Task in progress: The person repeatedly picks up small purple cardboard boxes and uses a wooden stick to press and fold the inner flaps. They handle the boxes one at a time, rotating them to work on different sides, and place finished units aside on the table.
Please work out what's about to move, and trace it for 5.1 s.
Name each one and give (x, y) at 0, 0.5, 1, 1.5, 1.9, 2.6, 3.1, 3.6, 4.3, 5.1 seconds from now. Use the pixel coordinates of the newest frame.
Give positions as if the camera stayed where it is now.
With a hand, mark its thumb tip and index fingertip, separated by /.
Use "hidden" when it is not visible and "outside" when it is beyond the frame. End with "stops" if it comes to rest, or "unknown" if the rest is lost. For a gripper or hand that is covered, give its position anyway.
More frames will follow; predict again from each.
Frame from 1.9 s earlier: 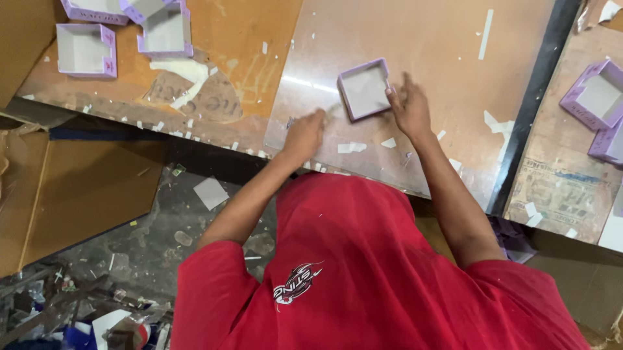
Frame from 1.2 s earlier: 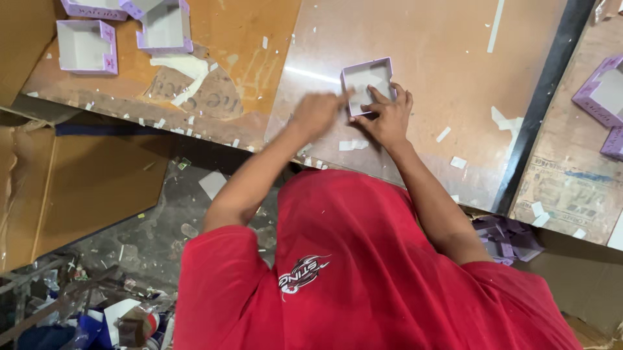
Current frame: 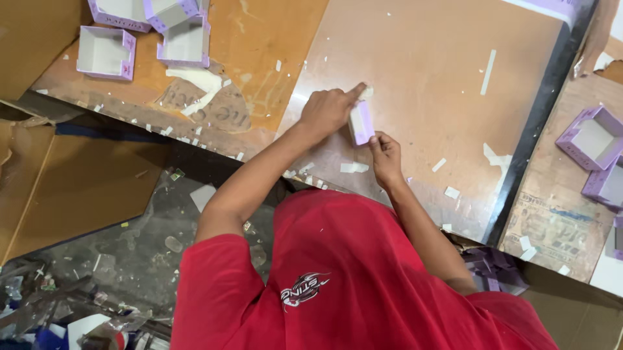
wooden stick: (362, 94) (336, 79) (338, 100) (339, 107) (334, 153) (315, 95) (317, 87) (318, 86) (322, 115) (328, 106)
small purple cardboard box: (361, 122) (357, 114) (367, 119) (366, 120) (467, 217) hidden hidden hidden hidden hidden
small purple cardboard box: hidden hidden hidden hidden hidden hidden outside (352, 109) (341, 100) (343, 97)
left hand: (356, 104)/(364, 83) (337, 94)/(340, 66) (329, 107)/(338, 94) (334, 116)/(339, 112) (327, 159)/(338, 147) (319, 100)/(320, 79) (318, 93)/(317, 76) (321, 92)/(322, 84) (318, 123)/(324, 103) (328, 115)/(328, 98)
right hand: (371, 136)/(364, 137) (371, 136)/(371, 145) (348, 149)/(350, 138) (347, 150)/(348, 140) (441, 237)/(447, 225) (419, 94)/(427, 77) outside (363, 91)/(370, 65) (361, 100)/(347, 79) (361, 110)/(339, 82)

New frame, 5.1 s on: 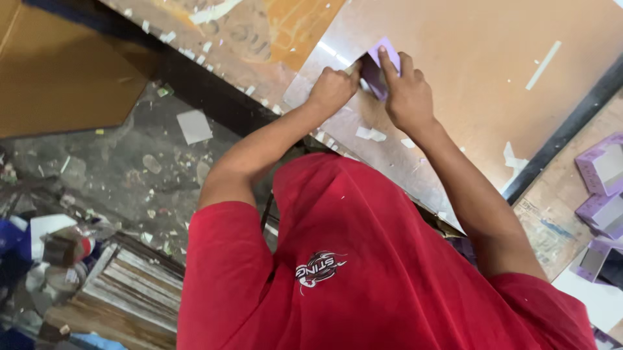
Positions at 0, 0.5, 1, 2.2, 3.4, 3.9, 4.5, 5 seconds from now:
wooden stick: (351, 70) (361, 75) (369, 103) (371, 100) (295, 29) (364, 128) (349, 79) (361, 111)
small purple cardboard box: (380, 68) (400, 73) (394, 74) (395, 79) hidden hidden hidden hidden
small purple cardboard box: hidden hidden hidden hidden (308, 33) (377, 112) (375, 81) (373, 77)
left hand: (348, 80)/(355, 61) (338, 94)/(356, 73) (355, 110)/(377, 90) (356, 108)/(382, 93) (316, 70)/(270, 15) (362, 120)/(362, 107) (337, 92)/(343, 76) (353, 119)/(354, 111)
right hand: (394, 89)/(383, 48) (380, 114)/(399, 81) (378, 106)/(391, 102) (367, 112)/(387, 103) (433, 228)/(436, 233) (406, 109)/(382, 104) (375, 110)/(384, 79) (369, 102)/(385, 70)

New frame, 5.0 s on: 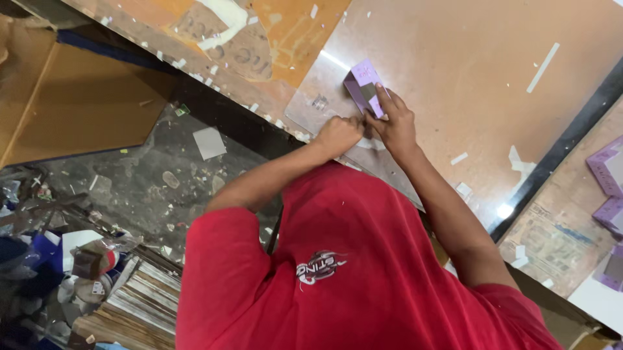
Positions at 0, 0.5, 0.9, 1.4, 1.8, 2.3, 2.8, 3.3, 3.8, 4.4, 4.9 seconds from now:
wooden stick: (360, 122) (359, 122) (348, 81) (356, 85) (350, 89) (353, 145) (352, 107) (383, 85) (407, 74) (356, 57) (332, 82)
small purple cardboard box: (367, 88) (370, 89) (381, 92) (375, 106) (376, 107) (371, 109) (375, 106) (390, 98) (396, 96) (416, 92) (417, 93)
left hand: (352, 130)/(353, 122) (340, 133)/(356, 116) (333, 94)/(348, 78) (337, 96)/(356, 82) (333, 104)/(349, 87) (338, 155)/(357, 138) (344, 107)/(357, 98) (370, 91)/(384, 72) (389, 83)/(415, 66) (352, 64)/(353, 49) (389, 104)/(391, 105)
right hand: (365, 113)/(378, 81) (372, 111)/(388, 82) (364, 131)/(381, 114) (352, 138)/(372, 129) (352, 141)/(372, 130) (355, 139)/(370, 132) (351, 138)/(371, 126) (389, 120)/(384, 121) (404, 116)/(397, 126) (396, 122)/(400, 122) (390, 117)/(396, 119)

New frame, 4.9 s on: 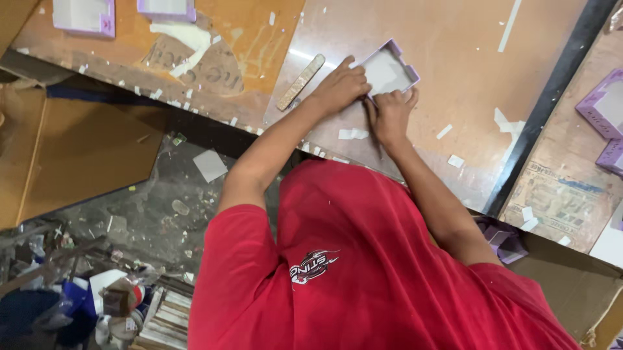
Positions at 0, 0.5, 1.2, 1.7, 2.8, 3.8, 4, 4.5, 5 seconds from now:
wooden stick: (301, 82) (301, 82) (301, 82) (301, 82) (301, 82) (292, 37) outside (248, 48) (283, 66)
small purple cardboard box: (387, 73) (368, 99) (362, 89) (358, 90) (447, 153) hidden hidden hidden hidden
small purple cardboard box: hidden hidden hidden hidden hidden outside outside (223, 3) (210, 53)
small purple cardboard box: hidden hidden hidden hidden hidden outside outside (323, 99) (387, 98)
small purple cardboard box: hidden hidden hidden hidden hidden outside outside (330, 40) (300, 71)
left hand: (362, 90)/(365, 90) (346, 112)/(356, 99) (355, 131)/(363, 118) (364, 129)/(365, 119) (346, 131)/(354, 118) (298, 52)/(287, 42) (308, 16)/outside (247, 68)/(237, 48) (291, 81)/(260, 64)
right hand: (367, 102)/(374, 103) (372, 122)/(392, 103) (380, 108)/(380, 84) (375, 112)/(375, 88) (474, 166)/(483, 152) outside outside (350, 85)/(333, 74) (397, 73)/(392, 41)

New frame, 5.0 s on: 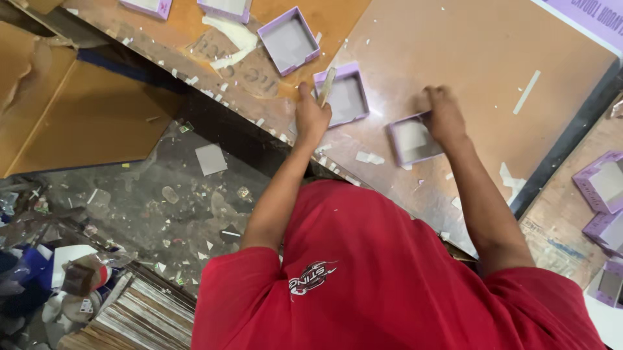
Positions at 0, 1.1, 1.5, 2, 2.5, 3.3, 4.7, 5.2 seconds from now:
wooden stick: (326, 87) (335, 129) (331, 122) (325, 125) (318, 115) (334, 123) (347, 136) (327, 111)
small purple cardboard box: (416, 139) (418, 116) stops
small purple cardboard box: (343, 95) (360, 132) (357, 128) (358, 127) (360, 105) (350, 117) (354, 103) (360, 114)
left hand: (328, 103)/(304, 80) (342, 140)/(337, 117) (349, 137)/(338, 116) (341, 123)/(338, 117) (332, 115)/(335, 120) (320, 139)/(327, 124) (339, 143)/(349, 125) (314, 130)/(325, 108)
right hand: (422, 120)/(425, 93) (362, 146)/(378, 117) (364, 139)/(377, 117) (388, 124)/(377, 111) (343, 128)/(339, 120) (376, 106)/(372, 93) (367, 109)/(360, 67) (347, 154)/(353, 139)

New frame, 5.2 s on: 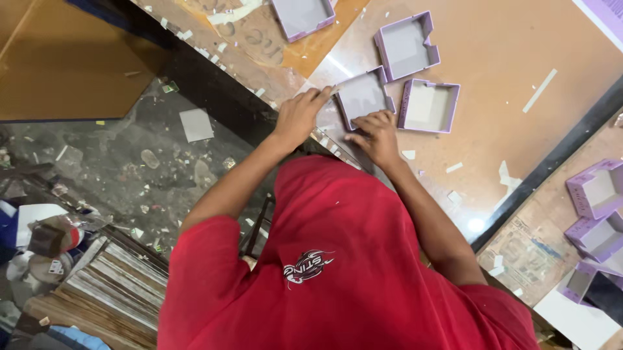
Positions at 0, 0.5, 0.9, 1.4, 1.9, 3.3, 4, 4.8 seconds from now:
wooden stick: (331, 91) (346, 132) (339, 118) (332, 97) (331, 103) (314, 101) (363, 124) (371, 93)
small purple cardboard box: (429, 106) (429, 106) (429, 106) (429, 106) (429, 106) (429, 106) (429, 106) (415, 94)
small purple cardboard box: (365, 98) (365, 101) (361, 106) (362, 106) (358, 100) (444, 234) hidden hidden
left hand: (314, 110)/(328, 87) (330, 143)/(344, 125) (328, 125)/(343, 109) (327, 102)/(336, 87) (321, 113)/(331, 93) (313, 105)/(317, 88) (356, 133)/(361, 118) (363, 103)/(370, 89)
right hand: (347, 139)/(355, 123) (350, 132)/(359, 130) (347, 139)/(367, 136) (346, 136)/(365, 134) (357, 126)/(355, 121) (466, 252)/(456, 245) (460, 148)/(481, 136) (404, 124)/(418, 104)

